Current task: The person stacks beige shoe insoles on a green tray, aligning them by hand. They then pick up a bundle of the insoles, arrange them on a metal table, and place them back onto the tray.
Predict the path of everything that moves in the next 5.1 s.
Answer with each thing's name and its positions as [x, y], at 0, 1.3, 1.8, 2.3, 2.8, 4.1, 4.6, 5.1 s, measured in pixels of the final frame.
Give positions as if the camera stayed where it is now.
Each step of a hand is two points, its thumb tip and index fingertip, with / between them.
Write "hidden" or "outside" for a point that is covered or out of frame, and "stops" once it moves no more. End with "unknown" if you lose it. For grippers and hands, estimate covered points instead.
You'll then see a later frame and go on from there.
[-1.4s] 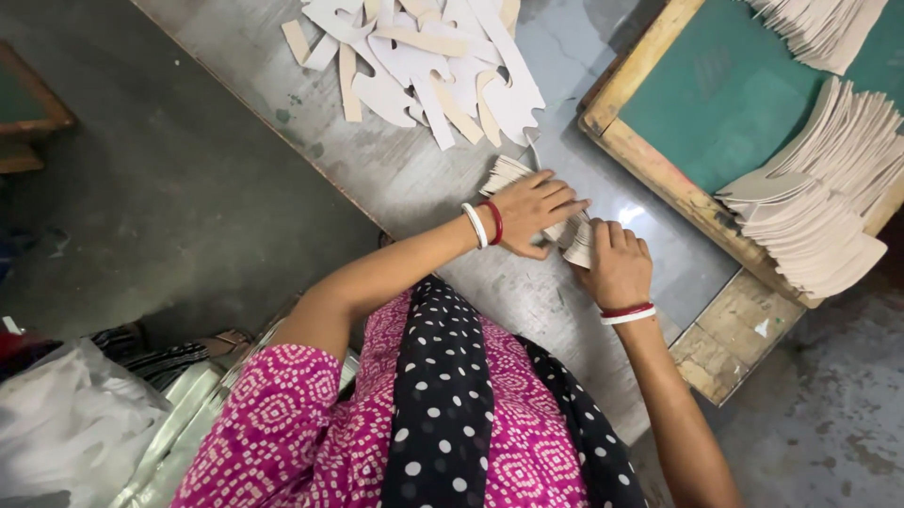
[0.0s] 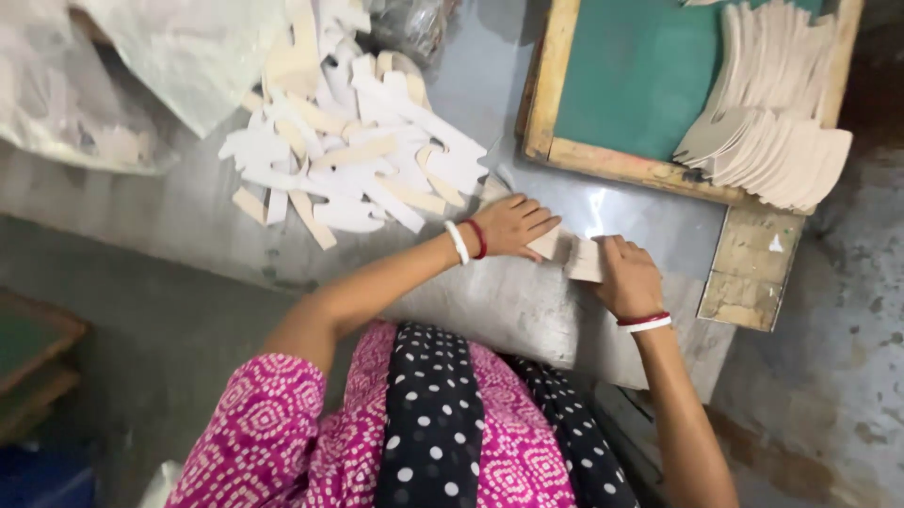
small bundle of beige insoles: [548, 238] [683, 91] [694, 97] [698, 95] hidden hidden hidden hidden
large stack of beige insoles: [763, 113] [763, 113] [763, 113] [763, 113] [749, 117] [709, 133] [703, 132] [728, 109]
left hand: [538, 261]/[554, 214] [685, 73]/[693, 73] [697, 67]/[692, 62] [722, 34]/[717, 36] [668, 74]/[667, 51] [682, 115]/[658, 45] [685, 105]/[661, 44] [658, 120]/[656, 112]
right hand: [592, 277]/[598, 243] [656, 131]/[720, 127] [661, 126]/[727, 123] [668, 124]/[757, 104] [717, 111]/[754, 84] [756, 105]/[751, 103] [765, 66]/[761, 80] [721, 63]/[710, 118]

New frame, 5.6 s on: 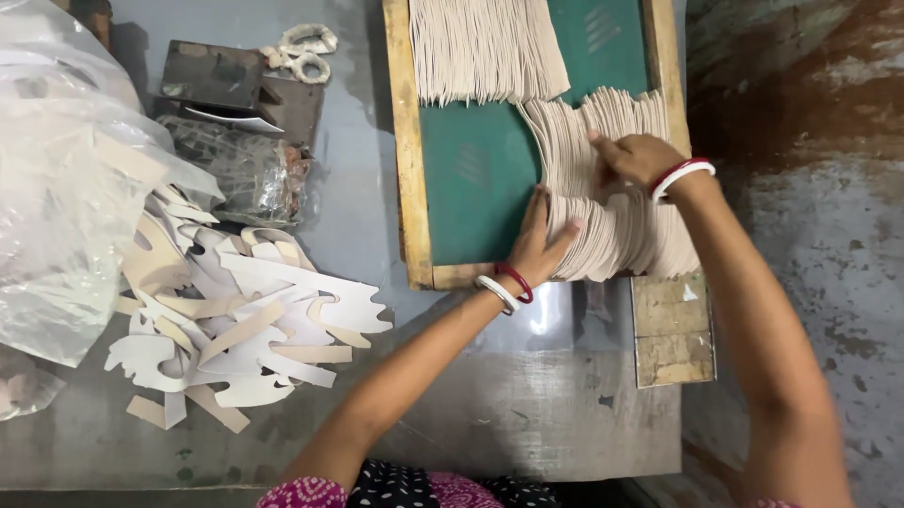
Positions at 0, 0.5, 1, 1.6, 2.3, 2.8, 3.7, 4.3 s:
large stack of beige insoles: [610, 189] [604, 188] [607, 192] [593, 190] [603, 188] [594, 188] [601, 181] [588, 178]
left hand: [579, 227]/[546, 187] [594, 258]/[534, 181] [571, 215]/[544, 185] [520, 179]/[524, 182] [540, 195]/[535, 183] [540, 193]/[539, 182] [544, 241]/[544, 200] [542, 234]/[541, 194]
right hand: [588, 145]/[605, 192] [591, 162]/[616, 201] [633, 158]/[640, 194] [704, 166]/[680, 170] [711, 198]/[694, 183] [631, 201]/[646, 172] [681, 185]/[667, 165] [626, 198]/[634, 145]

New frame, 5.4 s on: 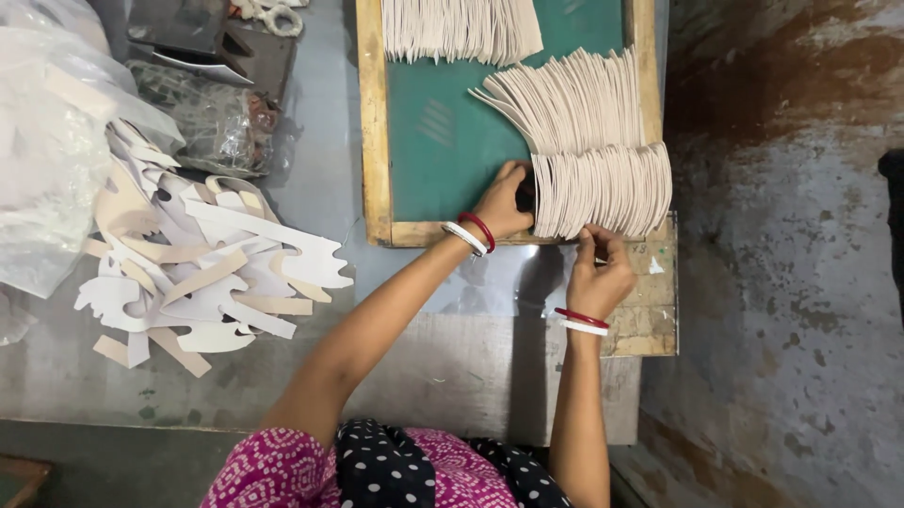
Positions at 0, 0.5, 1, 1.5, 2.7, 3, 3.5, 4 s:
right hand: [587, 233]/[592, 227] [633, 222]/[689, 195] [628, 192]/[664, 152] [680, 125]/[647, 144] [620, 114]/[609, 138] [601, 109]/[588, 139] [573, 133]/[580, 161] [561, 134]/[552, 138]

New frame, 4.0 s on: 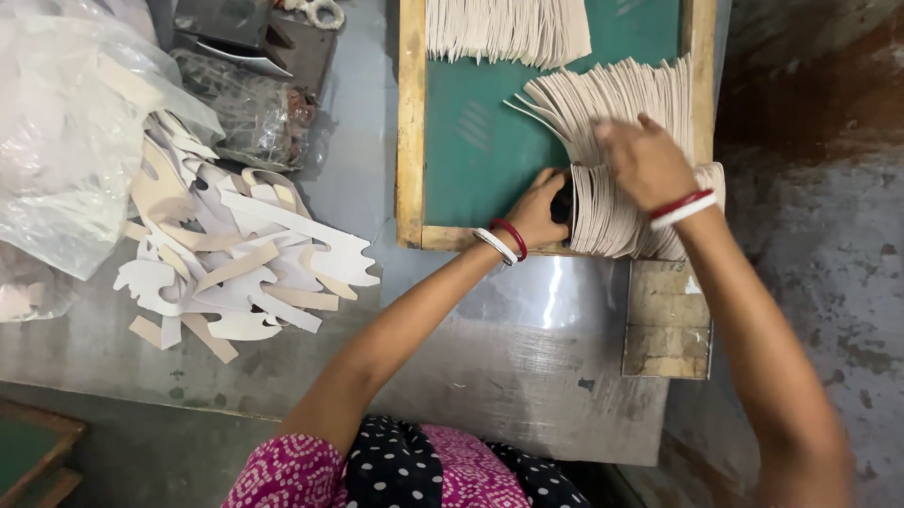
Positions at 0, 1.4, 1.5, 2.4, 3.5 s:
left hand: [568, 225]/[572, 175] [581, 127]/[565, 67] [581, 130]/[574, 66] [588, 105]/[582, 67] [585, 89]/[568, 86]
right hand: [610, 147]/[599, 149] [570, 205]/[566, 175] [568, 206]/[564, 177] [568, 202]/[564, 172] [556, 191]/[569, 162]

